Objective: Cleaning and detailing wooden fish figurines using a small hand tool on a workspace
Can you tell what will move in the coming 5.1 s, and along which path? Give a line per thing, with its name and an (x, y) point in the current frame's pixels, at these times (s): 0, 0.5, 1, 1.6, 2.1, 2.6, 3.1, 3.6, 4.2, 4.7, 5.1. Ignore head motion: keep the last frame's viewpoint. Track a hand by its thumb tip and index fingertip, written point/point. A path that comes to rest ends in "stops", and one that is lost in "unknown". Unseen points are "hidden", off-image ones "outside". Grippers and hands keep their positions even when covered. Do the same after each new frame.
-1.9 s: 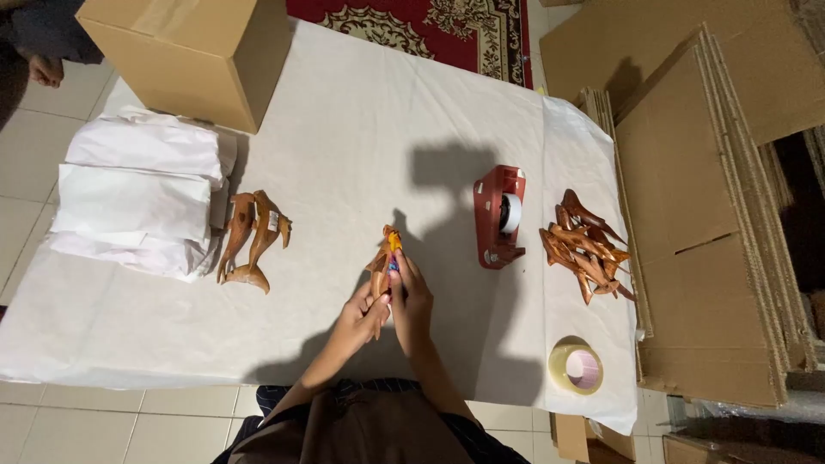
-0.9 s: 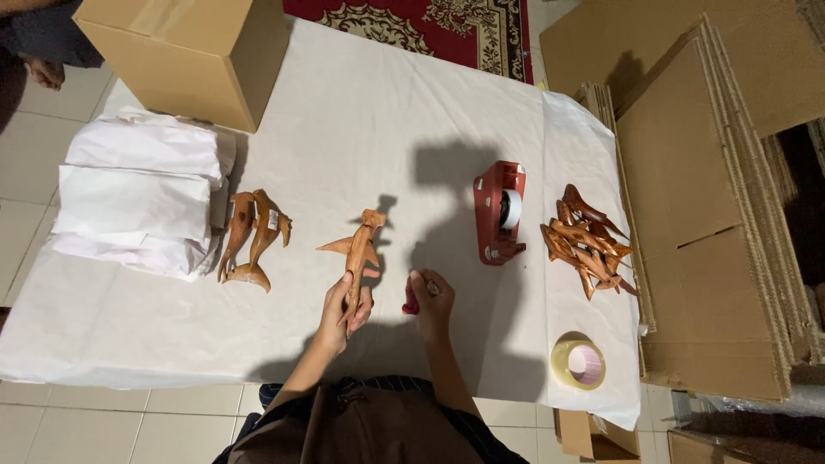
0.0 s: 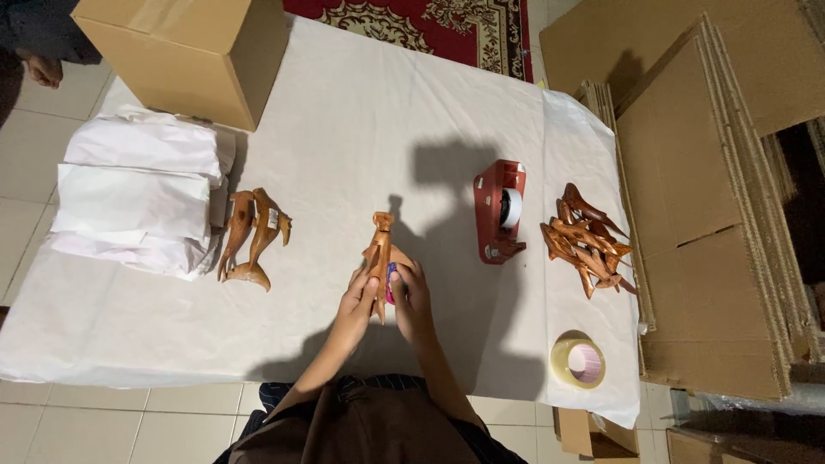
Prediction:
wooden hammerhead shark figurine: (380, 255) (353, 250) (348, 243) (369, 252) (370, 250) (359, 247) (354, 247) (352, 244) (360, 252) (343, 253) (351, 254)
small multicoloured cloth: (392, 284) (384, 276) (357, 286) (406, 259) (382, 265) (385, 288) (377, 278) (377, 284) (387, 275) (385, 304) (387, 286)
left hand: (373, 278)/(377, 258) (343, 267)/(363, 274) (341, 265)/(364, 268) (351, 273)/(368, 279) (365, 274)/(381, 268) (351, 271)/(361, 259) (351, 272)/(360, 265) (351, 269)/(353, 260) (364, 273)/(363, 260) (343, 261)/(339, 250) (359, 268)/(355, 256)
right hand: (393, 274)/(388, 273) (386, 278)/(391, 268) (370, 297)/(359, 295) (419, 264)/(419, 255) (383, 286)/(374, 269) (396, 295)/(388, 285) (383, 297)/(377, 275) (381, 301)/(375, 289) (384, 294)/(385, 274) (388, 310)/(382, 302) (384, 304)/(387, 283)

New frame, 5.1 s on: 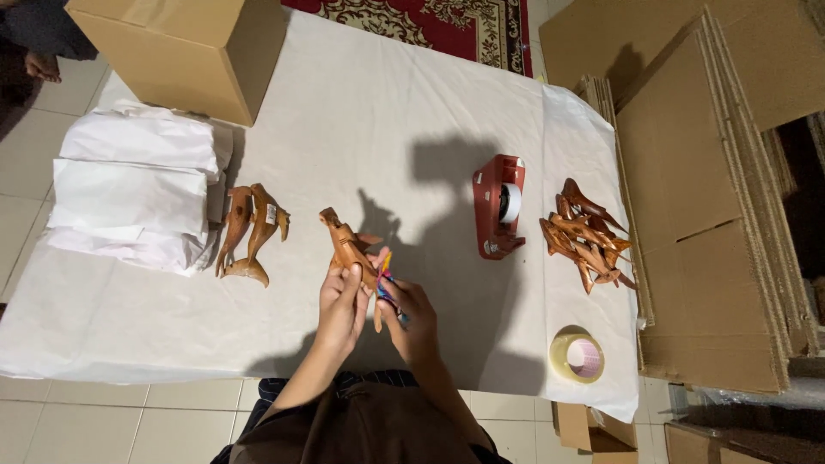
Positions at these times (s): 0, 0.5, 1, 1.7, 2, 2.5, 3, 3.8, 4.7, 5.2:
wooden hammerhead shark figurine: (348, 251) (345, 255) (333, 254) (341, 267) (342, 270) (352, 278) (341, 271) (338, 265) (352, 271) (365, 272)
small multicoloured cloth: (384, 284) (388, 299) (374, 306) (425, 271) (401, 261) (417, 275) (411, 305) (391, 271) (424, 295) (438, 293)
left hand: (356, 265)/(352, 253) (353, 267)/(349, 259) (344, 262)/(324, 248) (369, 268)/(328, 250) (370, 270)/(329, 251) (389, 289)/(354, 262) (369, 279)/(335, 254) (357, 269)/(325, 248) (367, 276)/(351, 244) (345, 267)/(353, 254)
right hand: (381, 301)/(383, 280) (379, 304)/(384, 294) (391, 297)/(384, 309) (427, 301)/(428, 274) (402, 288)/(399, 265) (416, 284)/(421, 266) (421, 281)/(404, 299) (388, 294)/(386, 273) (411, 282)/(414, 278) (422, 280)/(426, 279)

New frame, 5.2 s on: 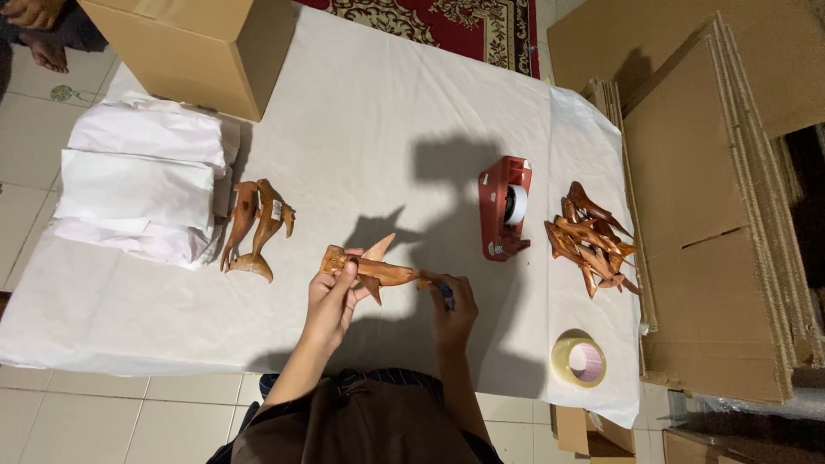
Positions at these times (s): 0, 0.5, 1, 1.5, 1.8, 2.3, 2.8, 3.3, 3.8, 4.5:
wooden hammerhead shark figurine: (370, 269) (376, 274) (355, 283) (255, 197) (257, 191) (254, 194) stops
small multicoloured cloth: (443, 293) (387, 270) (389, 315) (421, 321) (422, 321) (505, 307) (534, 279) (561, 253) (437, 322) (424, 288)
dark wooden whale figurine: (569, 249) (569, 249) (569, 249) (569, 249) (569, 249) (569, 249) (571, 244) (577, 235) (449, 282) (395, 287)
left hand: (351, 264)/(359, 251) (367, 269)/(366, 260) (379, 294)/(356, 262) (264, 213)/(243, 199) (270, 207)/(241, 194) (273, 219)/(249, 199) (290, 300)/(297, 287) (301, 311)/(316, 300) (393, 303)/(395, 279) (386, 312)/(381, 284)
right hand: (428, 279)/(432, 278) (386, 286)/(390, 263) (384, 298)/(385, 294) (420, 309)/(422, 313) (415, 311)/(418, 307) (513, 292)/(511, 288) (555, 252)/(580, 238) (562, 248)/(582, 247) (450, 293)/(440, 297) (423, 289)/(428, 273)

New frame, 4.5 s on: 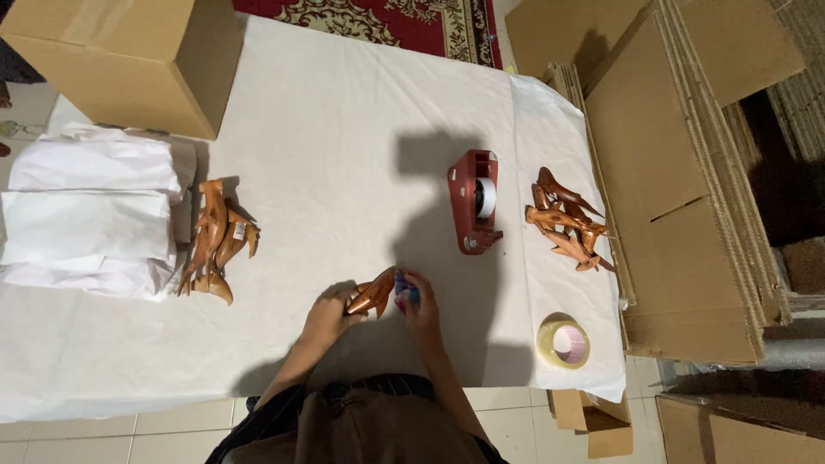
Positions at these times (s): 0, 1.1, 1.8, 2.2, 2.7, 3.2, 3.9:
small multicoloured cloth: (404, 291) (382, 266) (389, 270) (387, 273) (384, 274) (389, 270) (389, 268)
left hand: (368, 319)/(360, 291) (370, 311)/(360, 291) (369, 301)/(362, 277) (365, 307)/(365, 281) stops
right hand: (402, 292)/(406, 275) (390, 285)/(383, 265) (386, 273)/(390, 246) (385, 280)/(384, 260) (381, 279)/(376, 272) (394, 263)/(394, 270) (398, 262)/(397, 266)

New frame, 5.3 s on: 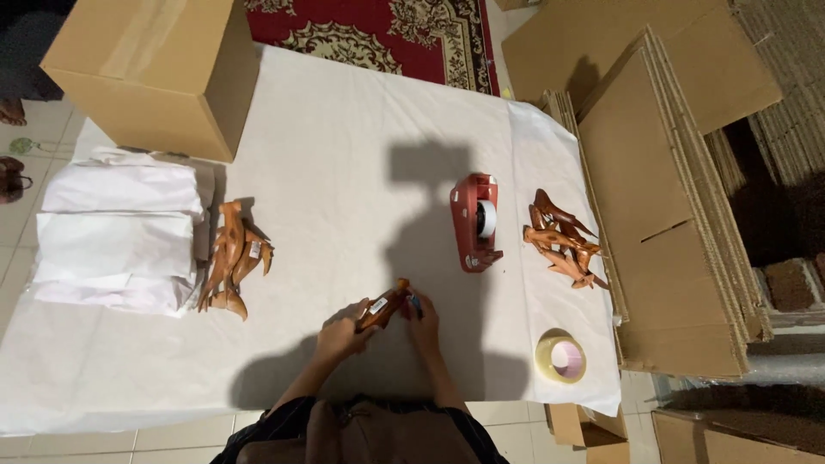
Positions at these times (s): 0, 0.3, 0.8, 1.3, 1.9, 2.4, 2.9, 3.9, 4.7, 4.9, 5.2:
small multicoloured cloth: (410, 299) (412, 299) (415, 293) (399, 281) (400, 282) (392, 286) (405, 287) (401, 286) (394, 304) (383, 314) (381, 313)
dark wooden whale figurine: (379, 311) (379, 308) (379, 309) (377, 307) (376, 308) (376, 309) (375, 308) (372, 307) (374, 311) (363, 300) (356, 298)
left hand: (379, 330)/(366, 302) (373, 330)/(367, 295) (371, 330)/(367, 300) (373, 327)/(364, 296) (379, 325)/(366, 299) (376, 327)/(366, 298) (375, 325)/(365, 304) (361, 323)/(365, 287) (359, 301)/(365, 279) (357, 300)/(349, 273) (370, 304)/(354, 283)
right hand: (412, 298)/(410, 287) (412, 299)/(408, 285) (415, 291)/(421, 283) (403, 283)/(399, 279) (404, 284)/(399, 283) (390, 289)/(387, 289) (397, 287)/(399, 285) (393, 288)/(392, 289) (384, 303)/(379, 298) (373, 310)/(376, 308) (373, 305)/(377, 306)

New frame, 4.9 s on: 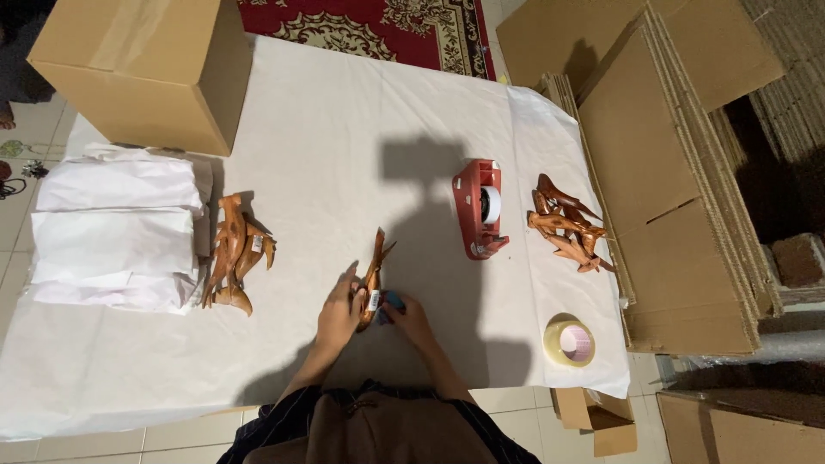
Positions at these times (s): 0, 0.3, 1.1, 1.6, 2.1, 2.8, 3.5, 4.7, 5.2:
small multicoloured cloth: (391, 304) (388, 304) (367, 295) (376, 292) (378, 289) (361, 286) (349, 286) (376, 296) (366, 284)
dark wooden whale figurine: (370, 291) (363, 289) (358, 283) (366, 283) (365, 286) (352, 301) (340, 291) (358, 291) (361, 287)
left hand: (364, 291)/(355, 264) (378, 294)/(360, 273) (363, 286)/(356, 276) (369, 285)/(359, 274) (367, 279)/(362, 272) (345, 287)/(352, 287) (333, 276)/(341, 300) (345, 279)/(361, 294) (348, 270)/(362, 282)
right hand: (380, 301)/(383, 299) (379, 296)/(383, 297) (371, 298)/(371, 286) (377, 290)/(380, 290) (380, 281)/(380, 282) (362, 292)/(363, 283) (355, 293)/(353, 281) (372, 294)/(377, 304) (378, 288)/(369, 272)

